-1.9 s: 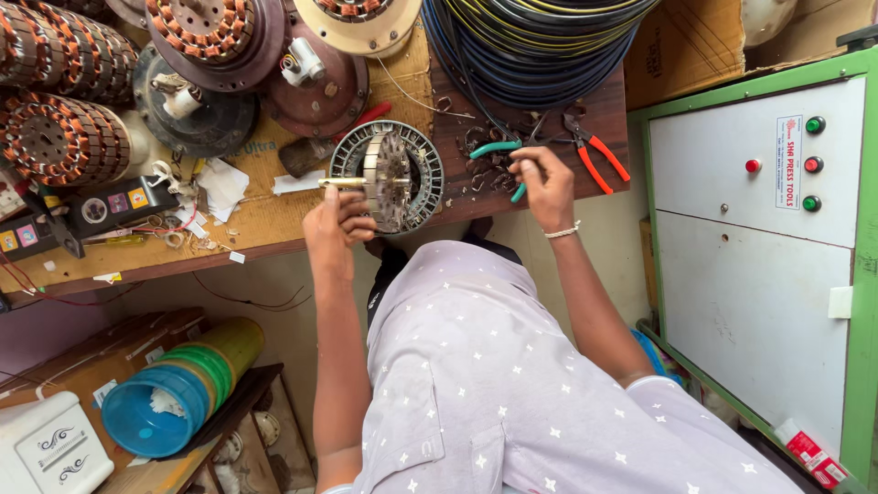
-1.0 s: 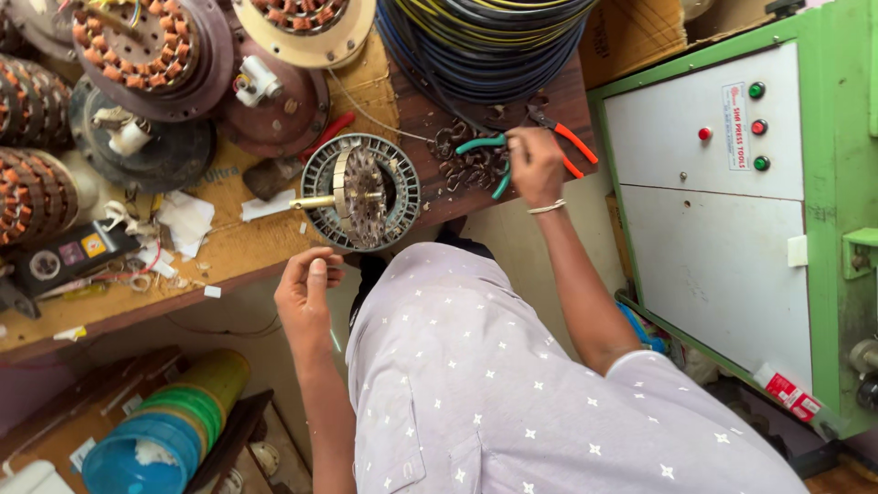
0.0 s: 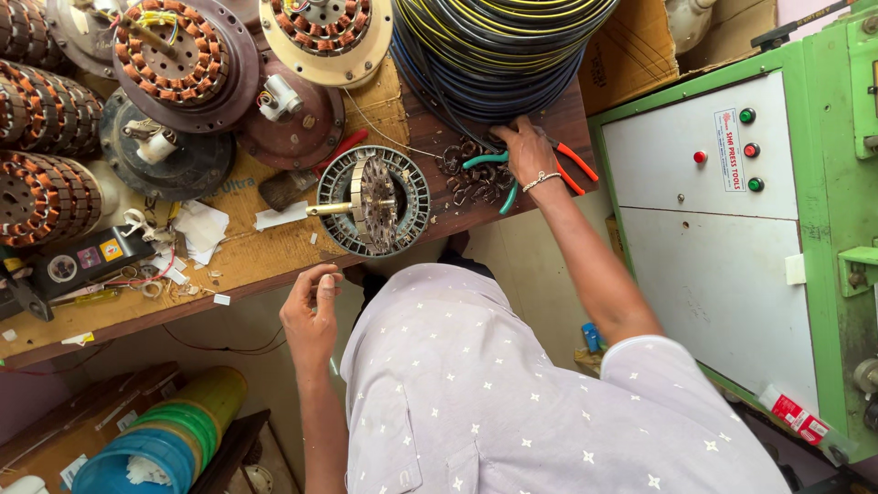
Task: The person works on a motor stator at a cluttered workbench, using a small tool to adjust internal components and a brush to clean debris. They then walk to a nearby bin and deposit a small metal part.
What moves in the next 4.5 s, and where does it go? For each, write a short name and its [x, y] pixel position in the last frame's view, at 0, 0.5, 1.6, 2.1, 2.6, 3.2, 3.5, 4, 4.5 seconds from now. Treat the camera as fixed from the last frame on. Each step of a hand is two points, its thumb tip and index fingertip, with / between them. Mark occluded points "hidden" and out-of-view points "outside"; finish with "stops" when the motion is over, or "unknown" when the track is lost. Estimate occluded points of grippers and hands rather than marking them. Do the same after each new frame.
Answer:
teal-handled pliers: [505, 166] [505, 166] [505, 166] [502, 170] [513, 163] [515, 156] [564, 161] [551, 151] [551, 151]
left hand: [328, 274]/[332, 267] [343, 282]/[344, 275] [367, 297]/[362, 279] [371, 289]/[371, 276] [373, 287]/[375, 273] [358, 300]/[368, 284] [333, 309]/[348, 290] [344, 312]/[355, 293] [343, 314]/[356, 293]
right hand: [516, 146]/[493, 128] [519, 142]/[501, 132] [519, 145]/[515, 133] [485, 173]/[477, 168] [515, 189]/[523, 189] [511, 169]/[519, 174] [560, 169]/[558, 184] [508, 181]/[509, 177] [480, 187]/[482, 178]

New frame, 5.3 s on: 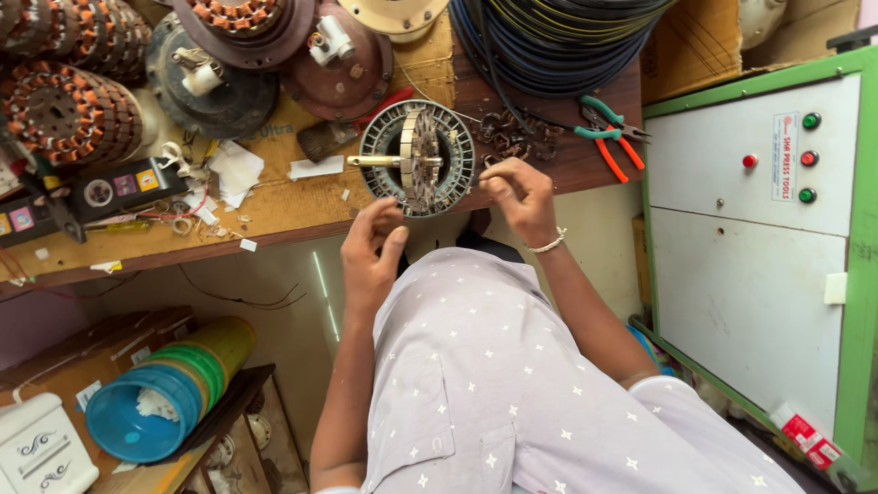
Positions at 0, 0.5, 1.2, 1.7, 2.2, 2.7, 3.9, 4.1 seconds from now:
left hand: [403, 230]/[392, 201] [417, 189]/[400, 160] [404, 199]/[377, 156] [392, 174]/[380, 145] [394, 167]/[392, 148] [373, 173]/[388, 166] [416, 197]/[402, 158] [416, 201]/[384, 162]
right hand: [490, 179]/[486, 178] [445, 175]/[439, 157] [449, 186]/[415, 166] [427, 163]/[411, 151] [449, 187]/[406, 153] [432, 201]/[410, 146] [431, 164]/[435, 152] [427, 167]/[431, 150]

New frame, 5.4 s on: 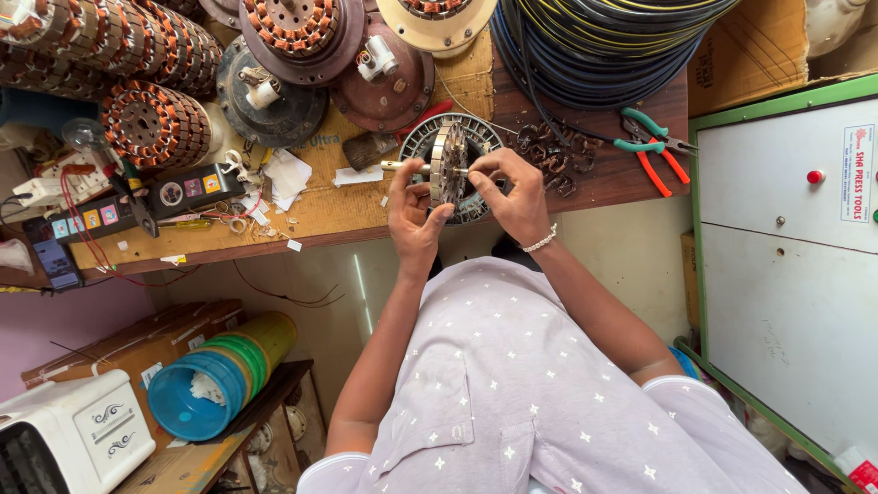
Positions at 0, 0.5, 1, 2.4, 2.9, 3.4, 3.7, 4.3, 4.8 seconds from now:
left hand: [452, 208]/[411, 163] [451, 206]/[387, 165] [449, 207]/[380, 168] [450, 185]/[435, 157] [446, 182]/[431, 159] [448, 184]/[422, 164] [447, 182]/[431, 161] [450, 181]/[431, 164] [453, 186]/[403, 148]
right hand: [473, 175]/[475, 170] [470, 180]/[465, 168] [478, 164]/[476, 160] [468, 171]/[464, 163] [469, 193]/[449, 165] [479, 196]/[458, 176] [480, 195]/[452, 165] [479, 186]/[460, 154] [482, 196]/[452, 164]

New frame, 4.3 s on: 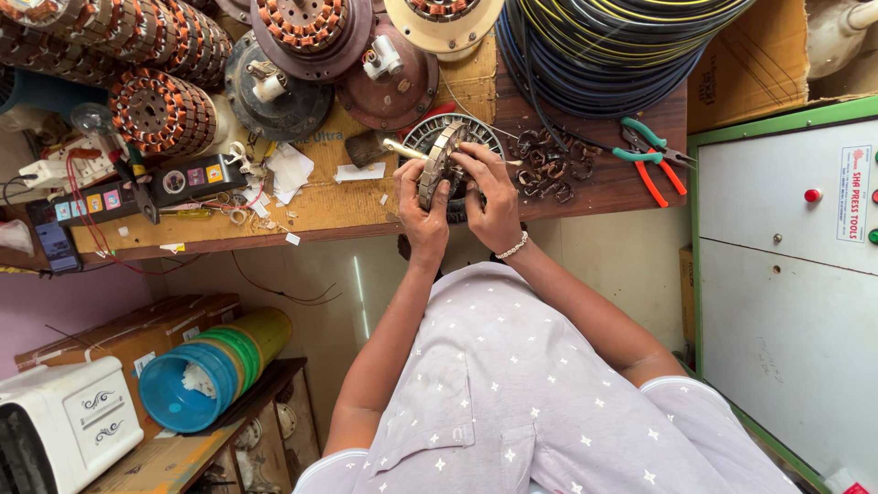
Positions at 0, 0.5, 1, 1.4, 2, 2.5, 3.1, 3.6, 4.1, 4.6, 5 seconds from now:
bare metal stator with shaft: [440, 165] [440, 163] [435, 159] [453, 169] [446, 161] [451, 165] [445, 165] [443, 165] [447, 164] [464, 169] [458, 157]
left hand: [447, 180]/[429, 163] [450, 186]/[402, 146] [444, 188]/[424, 152] [456, 192]/[445, 159] [450, 175]/[436, 153] [454, 182]/[408, 153] [448, 183]/[410, 158] [448, 183]/[391, 158] [451, 181]/[393, 153] [462, 193]/[441, 159] [457, 163]/[441, 151]
right hand: [476, 186]/[458, 153] [479, 197]/[450, 163] [475, 195]/[445, 153] [491, 177]/[513, 123] [487, 184]/[471, 163] [490, 186]/[472, 166] [486, 184]/[468, 164] [460, 167]/[456, 155] [467, 172]/[461, 164] [474, 172]/[498, 118] [475, 146]/[473, 122]

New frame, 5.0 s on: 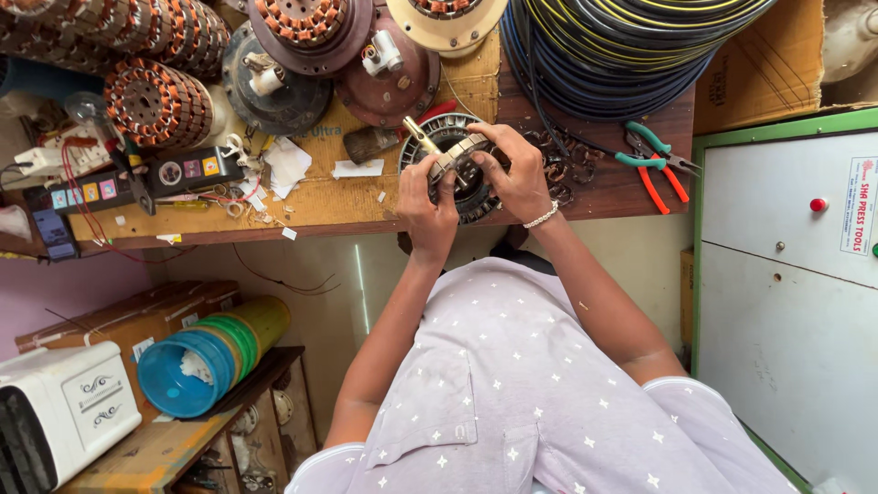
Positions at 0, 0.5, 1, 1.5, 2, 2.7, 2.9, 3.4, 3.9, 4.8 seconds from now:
bare metal stator with shaft: [454, 161] [453, 162] [452, 164] [453, 170] [452, 172] [447, 186] [421, 211] [421, 165] [437, 179] [474, 202]
small yellow-handled screwdriver: [182, 204] [182, 204] [182, 204] [182, 204] [182, 204] hidden hidden hidden [330, 193] [498, 240]
left hand: [453, 167]/[436, 154] [451, 173]/[438, 163] [450, 175]/[436, 167] [446, 181]/[430, 160] [410, 208]/[398, 193] [164, 211]/[138, 217] [155, 214]/[126, 214] [223, 151]/[201, 138] [341, 214]/[338, 201] [444, 228]/[453, 213]
right hand: [471, 150]/[470, 125] [474, 150]/[477, 125] [473, 149]/[474, 125] [483, 146]/[484, 122] [485, 152]/[479, 126] [470, 168]/[466, 153] [447, 191]/[445, 176] [465, 150]/[463, 133] [412, 233]/[399, 210] [516, 283]/[516, 252]

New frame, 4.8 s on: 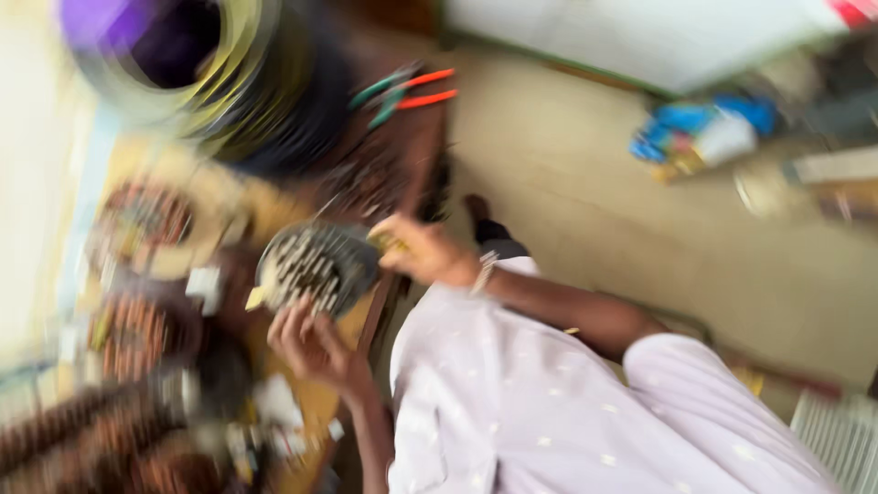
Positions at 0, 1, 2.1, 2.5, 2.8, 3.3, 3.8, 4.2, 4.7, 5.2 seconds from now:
bare metal stator with shaft: [302, 270] [290, 274] [275, 282] [296, 264] [301, 263] [295, 256] [296, 260] [301, 251] [297, 255] [300, 263]
small yellow-handled screwdriver: [390, 243] [329, 212] [325, 213] [315, 235] [301, 238] [287, 238] [312, 234] [306, 226] [307, 226] [318, 234]
left hand: [311, 308]/[302, 295] [307, 285]/[262, 290] [241, 311]/[251, 292] [234, 269]/[224, 254] [246, 291]/[227, 283] [246, 289]/[226, 288] [246, 290]/[234, 280] [235, 261]/[236, 248] [238, 257]/[238, 245] [246, 239]/[256, 226]
right hand: [398, 253]/[371, 242] [317, 210]/[309, 214] [326, 220]/[315, 215] [313, 247]/[292, 242] [303, 248]/[279, 243] [296, 249]/[269, 244] [315, 239]/[292, 238] [308, 231]/[288, 233] [310, 229]/[288, 231] [321, 232]/[305, 236]

